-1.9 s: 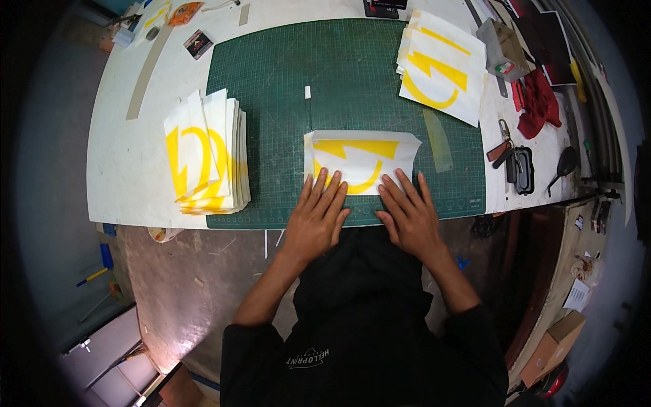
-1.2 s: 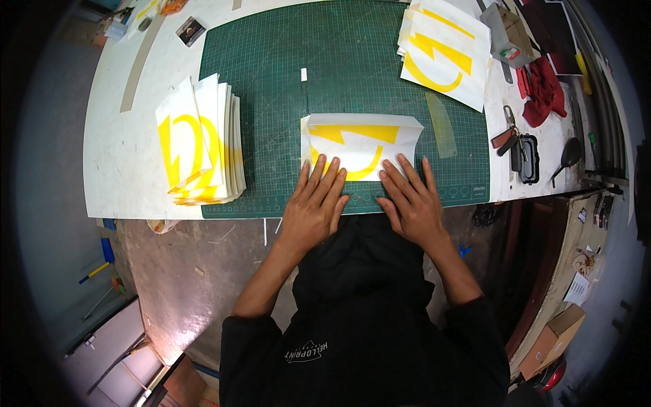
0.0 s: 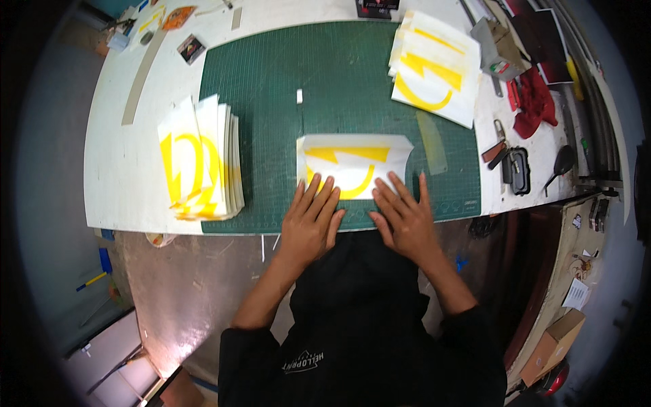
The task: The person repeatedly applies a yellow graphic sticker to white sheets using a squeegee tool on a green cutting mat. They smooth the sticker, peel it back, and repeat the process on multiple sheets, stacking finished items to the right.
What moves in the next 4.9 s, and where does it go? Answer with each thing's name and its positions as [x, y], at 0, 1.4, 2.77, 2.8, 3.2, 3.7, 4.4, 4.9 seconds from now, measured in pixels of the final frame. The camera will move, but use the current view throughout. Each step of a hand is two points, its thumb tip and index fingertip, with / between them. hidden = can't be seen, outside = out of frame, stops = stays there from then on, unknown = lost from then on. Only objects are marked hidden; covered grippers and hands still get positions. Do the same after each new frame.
translucent yellowish plastic squeegee: [431, 142] [431, 142] [431, 142] [431, 142] [431, 142] [431, 142] [408, 145] [414, 166]
left hand: [339, 212]/[338, 190] [312, 195]/[313, 184] [366, 209]/[362, 188] [364, 205]/[362, 186] [360, 190]/[342, 151] [361, 188]/[326, 144] [361, 191]/[320, 145] [367, 197]/[320, 157]
right hand: [374, 213]/[375, 193] [353, 196]/[348, 183] [355, 155]/[349, 134] [354, 153]/[348, 135] [355, 138]/[357, 128] [395, 153]/[410, 129] [399, 166]/[402, 151] [418, 184]/[420, 176]

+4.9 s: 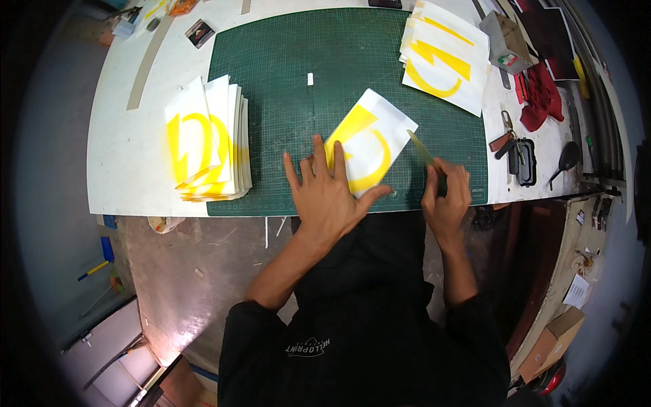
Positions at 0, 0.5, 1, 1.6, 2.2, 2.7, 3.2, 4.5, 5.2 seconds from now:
white paper bag with yellow logo: [366, 146] [363, 149] [360, 147] [357, 142] [350, 138] [226, 73] [202, 141] stops
white paper bag with yellow logo: [446, 59] [446, 59] [446, 59] [446, 59] [446, 59] [449, 52] [447, 59] [366, 186] [362, 182]
translucent yellowish plastic squeegee: [424, 152] [337, 192] [366, 213] [366, 183] [437, 167] [445, 173] stops
left hand: [376, 182]/[330, 140] [341, 106]/[360, 111] [353, 160]/[353, 127] [357, 174]/[358, 136] [360, 197]/[373, 164] [189, 156]/[187, 145] [216, 187]/[213, 174] [312, 167]/[333, 173] [337, 178]/[335, 160]
right hand: [427, 170]/[429, 162] [358, 188]/[349, 186] [386, 226]/[380, 219] [380, 188]/[372, 176] [449, 177]/[458, 161] [452, 105]/[452, 95] [469, 120]/[471, 117] [423, 191]/[411, 172] [405, 147]/[385, 153]

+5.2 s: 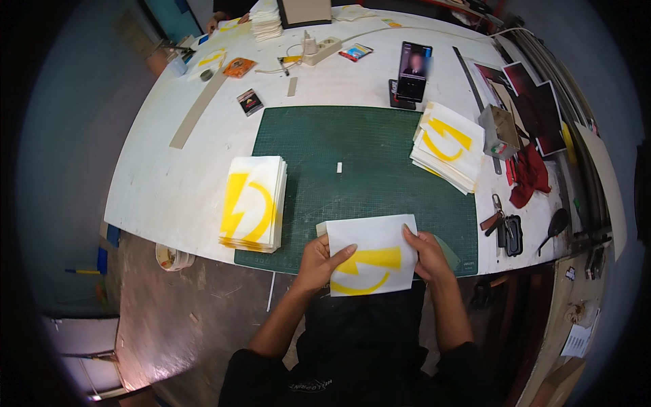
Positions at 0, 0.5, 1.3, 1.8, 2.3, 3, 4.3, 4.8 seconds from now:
white paper bag with yellow logo: [371, 255] [373, 220] [366, 219] [366, 227] [366, 228] [372, 219] [375, 229] [372, 233]
left hand: [351, 249]/[351, 235] [346, 246]/[346, 211] [357, 257]/[366, 242] [351, 287]/[351, 257] [360, 267]/[357, 251] [369, 259]/[362, 207] [347, 251]/[355, 237] [350, 271]/[356, 252]
right hand: [408, 229]/[392, 233] [398, 248]/[402, 222] [389, 260]/[388, 247] [371, 278]/[375, 261] [417, 226]/[425, 205] [375, 225]/[379, 203] [395, 255]/[392, 244] [387, 273]/[389, 257]

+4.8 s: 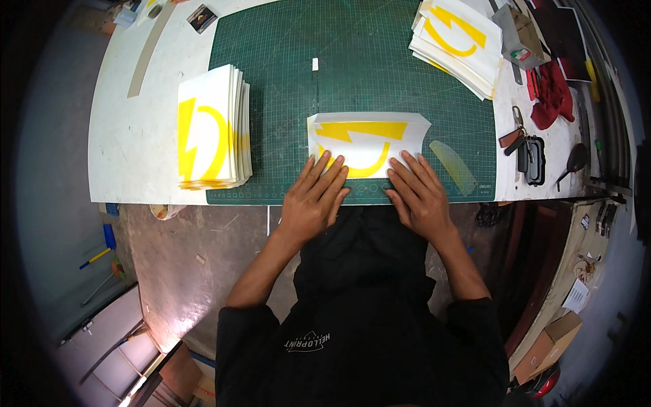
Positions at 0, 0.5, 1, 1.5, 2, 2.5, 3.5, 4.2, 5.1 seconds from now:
left hand: [343, 192]/[347, 169] [337, 192]/[341, 172] [334, 187]/[335, 174] [351, 190]/[345, 166] [365, 200]/[354, 160] [349, 158]/[353, 146] [350, 164]/[359, 149] [337, 183]/[357, 158] [347, 200]/[344, 162]
right hand: [388, 193]/[389, 174] [393, 191]/[394, 173] [405, 192]/[408, 171] [403, 186]/[401, 167] [413, 176]/[403, 160] [408, 161]/[403, 144] [416, 163]/[406, 148] [424, 185]/[405, 165] [409, 188]/[406, 168]

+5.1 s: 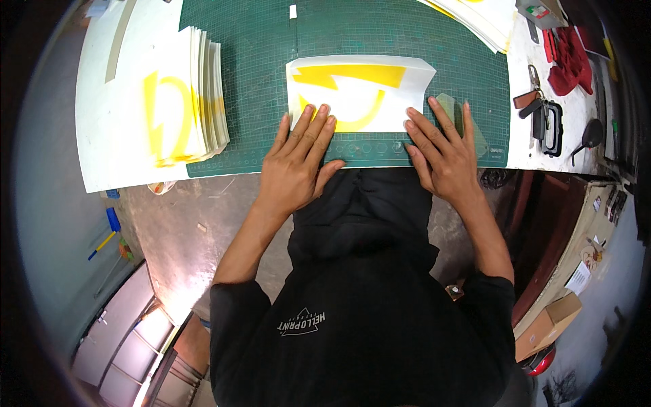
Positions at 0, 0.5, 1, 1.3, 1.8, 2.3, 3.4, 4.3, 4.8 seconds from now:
white paper bag with yellow logo: [357, 95] [358, 94] [359, 94] [359, 94] [359, 95] [360, 94] [359, 95] [362, 92] [371, 96]
translucent yellowish plastic squeegee: [463, 125] [463, 125] [463, 125] [463, 125] [463, 125] [463, 125] [463, 125] [383, 111] [374, 84]
left hand: [339, 161]/[333, 119] [340, 135]/[336, 116] [337, 136]/[363, 115] [316, 128]/[328, 112] [311, 131]/[318, 115] [318, 139]/[315, 110] [363, 115]/[330, 62] [370, 119]/[328, 65] [350, 72]/[349, 42]
right hand: [411, 147]/[406, 125] [400, 132]/[404, 121] [405, 137]/[377, 115] [404, 135]/[386, 113] [414, 129]/[410, 113] [423, 128]/[420, 112] [405, 104]/[418, 68] [409, 128]/[414, 115] [403, 102]/[396, 86]

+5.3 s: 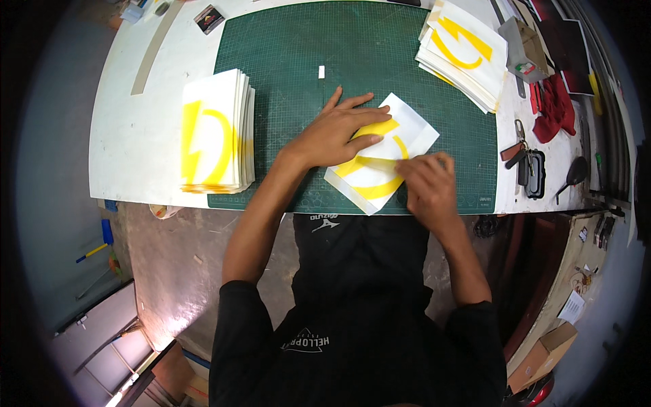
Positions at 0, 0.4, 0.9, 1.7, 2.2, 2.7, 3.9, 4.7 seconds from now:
white paper bag with yellow logo: [381, 154] [371, 143] [370, 139] [361, 135] [360, 136] [362, 143] [211, 128] [211, 128]
white paper bag with yellow logo: [465, 52] [465, 52] [465, 52] [465, 52] [465, 52] [465, 52] [465, 50] [370, 162]
translucent yellowish plastic squeegee: [381, 164] [374, 213] [375, 174] [423, 184] [414, 183] [460, 149] [457, 167] [457, 167]
left hand: [379, 142]/[386, 119] [369, 158]/[365, 122] [369, 177]/[374, 135] [357, 176]/[361, 130] [357, 170]/[357, 128] [381, 194]/[381, 178] [228, 216]/[211, 195] [311, 151]/[331, 147]
right hand: [403, 191]/[393, 181] [400, 222]/[391, 216] [393, 183]/[385, 171] [424, 203]/[431, 188] [417, 201]/[423, 186] [462, 166]/[473, 151] [466, 88]/[470, 75] [418, 158]/[422, 154]

